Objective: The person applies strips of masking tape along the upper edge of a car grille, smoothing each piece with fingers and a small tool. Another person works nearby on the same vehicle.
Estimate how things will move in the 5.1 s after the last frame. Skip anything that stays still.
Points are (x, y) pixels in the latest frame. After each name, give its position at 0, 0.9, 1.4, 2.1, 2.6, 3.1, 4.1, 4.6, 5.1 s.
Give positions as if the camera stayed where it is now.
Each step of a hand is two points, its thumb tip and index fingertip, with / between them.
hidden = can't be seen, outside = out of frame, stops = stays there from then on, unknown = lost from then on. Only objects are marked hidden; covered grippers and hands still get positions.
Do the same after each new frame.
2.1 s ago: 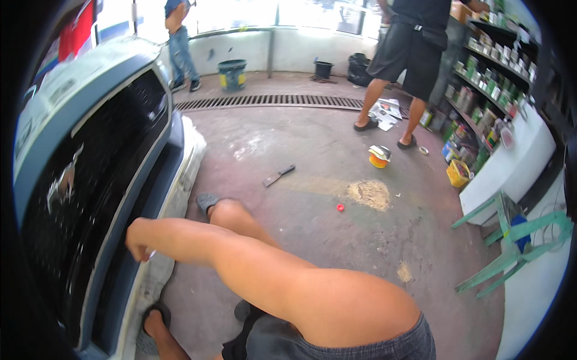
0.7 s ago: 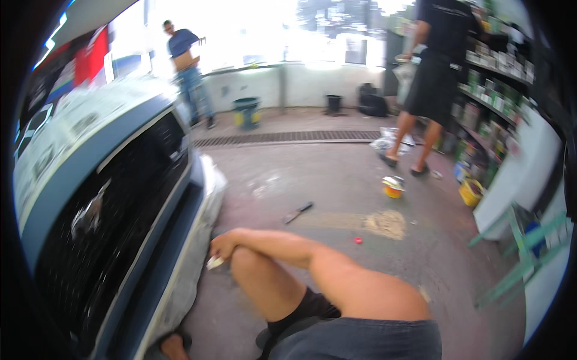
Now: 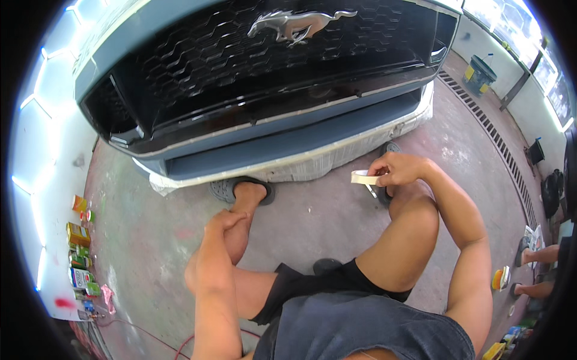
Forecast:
roll of masking tape: (364, 177) (304, 135) (292, 143) (316, 172) (320, 170) (330, 180) (325, 228) (327, 239) (333, 221)
strip of masking tape: hidden hidden hidden (285, 176) (278, 168) (277, 174) (256, 124) (259, 109) (297, 45)
left hand: (240, 215)/(227, 219) (260, 145)/(261, 136) (285, 155)/(279, 147) (269, 172)/(270, 176) (293, 167)/(263, 162) (293, 173)/(267, 170) (258, 141)/(240, 125) (258, 124)/(237, 110) (279, 49)/(282, 42)
right hand: (377, 183)/(369, 179) (319, 157)/(310, 144) (310, 169)/(302, 155) (309, 180)/(295, 167) (304, 171)/(302, 178) (303, 175)/(303, 180) (315, 247)/(317, 240) (313, 254)/(312, 243) (330, 71)/(335, 57)

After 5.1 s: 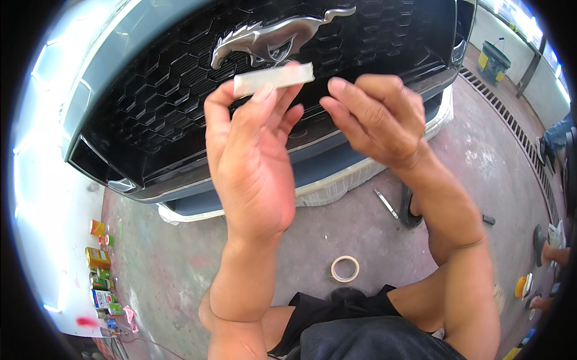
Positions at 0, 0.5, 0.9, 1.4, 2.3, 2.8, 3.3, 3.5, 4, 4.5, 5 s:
strip of masking tape: (274, 78) (293, 44) (311, 2) outside outside outside outside stops
left hand: (245, 91)/(254, 74) (251, 51)/(267, 39) (284, 11)/(284, 10) outside/(270, 4) outside outside outside outside outside outside outside
right hand: (332, 100)/(335, 84) (343, 50)/(342, 41) (366, 13)/outside outside outside outside outside outside stops

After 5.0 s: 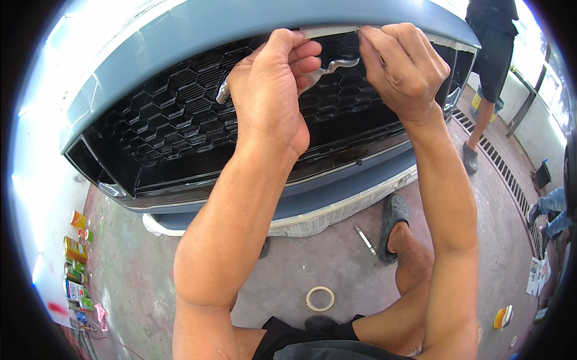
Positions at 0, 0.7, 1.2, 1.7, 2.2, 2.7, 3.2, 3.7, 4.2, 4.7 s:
left hand: (294, 35)/(308, 41) (295, 35)/(309, 39) (295, 34)/(307, 40) (301, 32)/(307, 37) (300, 32)/(307, 37) (301, 32)/(306, 39) (299, 33)/(304, 38) (296, 34)/(302, 40) (278, 31)/(294, 31) (164, 162)/(181, 144)
right hand: (367, 32)/(367, 34) (365, 32)/(370, 34) (363, 32)/(369, 34) (362, 32)/(369, 32) (363, 33)/(369, 32) (362, 33)/(372, 33) (378, 47)/(386, 44) (372, 49)/(380, 48) (431, 101)/(442, 102) (366, 240)/(369, 238)

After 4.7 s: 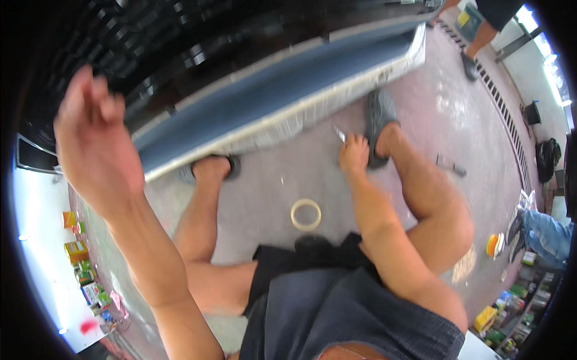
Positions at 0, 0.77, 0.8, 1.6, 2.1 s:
left hand: (69, 105)/(85, 75) (201, 189)/(194, 200) stops
right hand: (347, 144)/(350, 141) outside unknown

